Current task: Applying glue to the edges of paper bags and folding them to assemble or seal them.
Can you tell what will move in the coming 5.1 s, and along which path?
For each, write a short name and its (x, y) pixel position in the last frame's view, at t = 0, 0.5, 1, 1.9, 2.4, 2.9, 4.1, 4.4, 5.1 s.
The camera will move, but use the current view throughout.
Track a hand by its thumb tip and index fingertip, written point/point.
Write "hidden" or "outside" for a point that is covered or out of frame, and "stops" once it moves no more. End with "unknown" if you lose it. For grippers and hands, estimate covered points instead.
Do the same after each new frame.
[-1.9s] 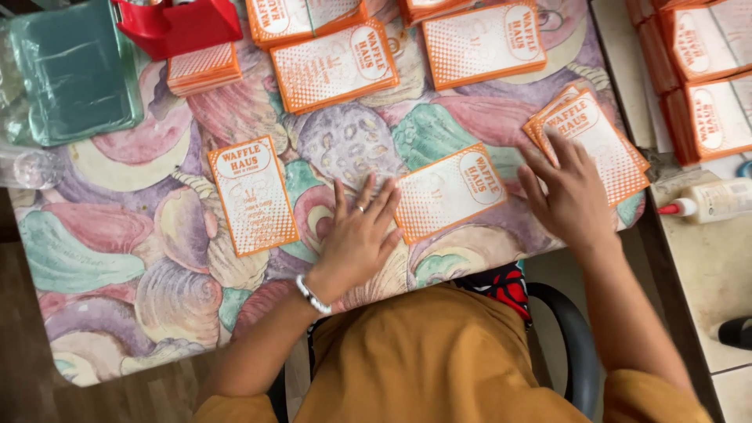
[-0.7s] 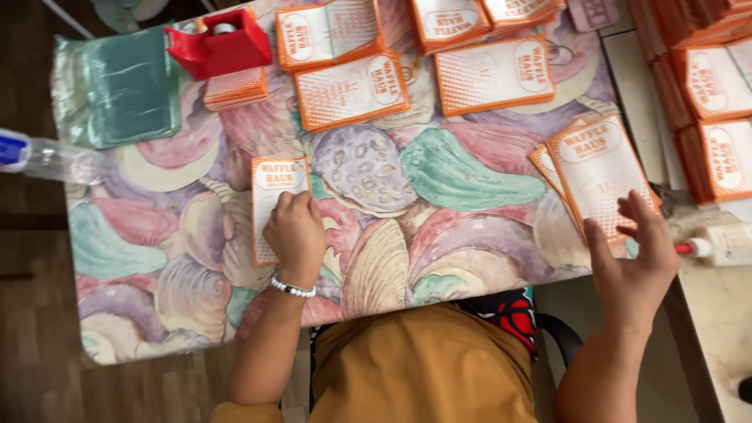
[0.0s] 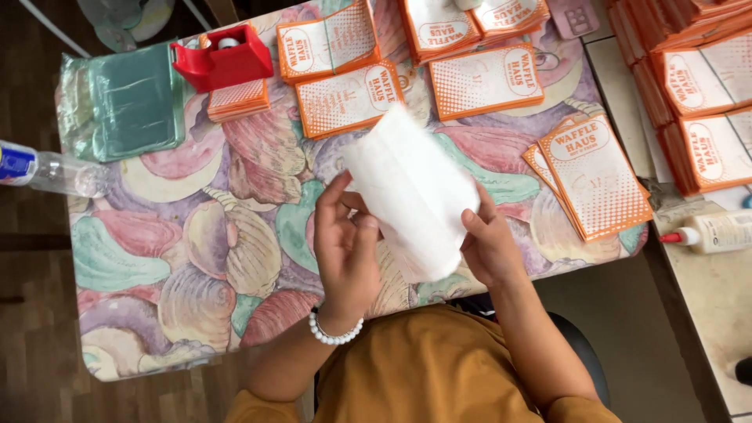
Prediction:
orange and white Waffle Haus paper bag: (411, 194) (442, 182) (445, 184) (444, 179) (437, 179) stops
white glue bottle with red tip: (718, 233) (718, 233) (718, 233) (550, 244) (462, 250) (467, 251) (484, 250) (515, 243) (512, 243)
left hand: (370, 218)/(347, 171) (380, 192)/(377, 155) (412, 209)/(443, 195) (434, 228)/(459, 212) (417, 244)/(454, 214) stops
right hand: (467, 210)/(461, 174) (488, 200)/(523, 166) (712, 217)/outside (689, 266)/(735, 263) (439, 245)/(459, 242) (447, 242)/(469, 254) (471, 245)/(509, 251) (504, 238)/(546, 249) (502, 235)/(542, 244)

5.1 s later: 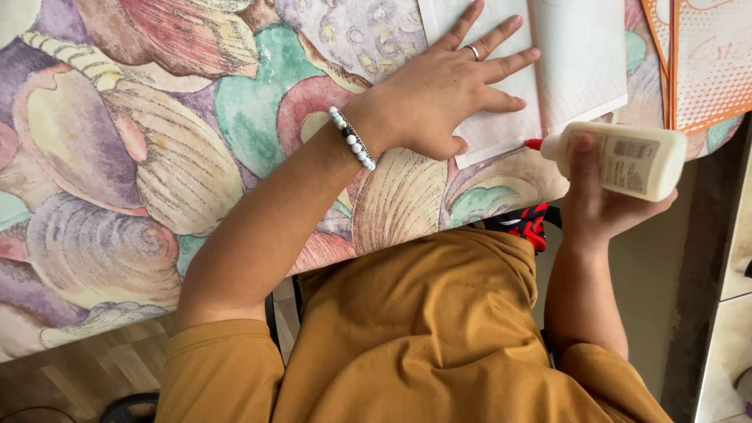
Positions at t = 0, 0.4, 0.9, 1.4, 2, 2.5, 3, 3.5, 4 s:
orange and white Waffle Haus paper bag: (532, 53) (530, 61) (495, 60) (507, 57) (492, 57) stops
white glue bottle with red tip: (616, 159) (676, 164) (746, 161) (555, 174) (530, 186) (540, 180) (569, 171) (585, 168) (614, 159)
left hand: (456, 151)/(522, 107) (457, 153)/(522, 107) (525, 137)/(537, 70) (478, 158)/(490, 125) (447, 166)/(469, 131) (452, 168)/(472, 128) (452, 164)/(472, 128) stops
right hand: (590, 143)/(660, 163) (656, 144)/(736, 168) (747, 141)/outside (514, 174)/(556, 155) (493, 174)/(538, 160) (507, 171)/(582, 179) (537, 161)/(621, 177) (555, 152)/(641, 168) (587, 142)/(667, 163)

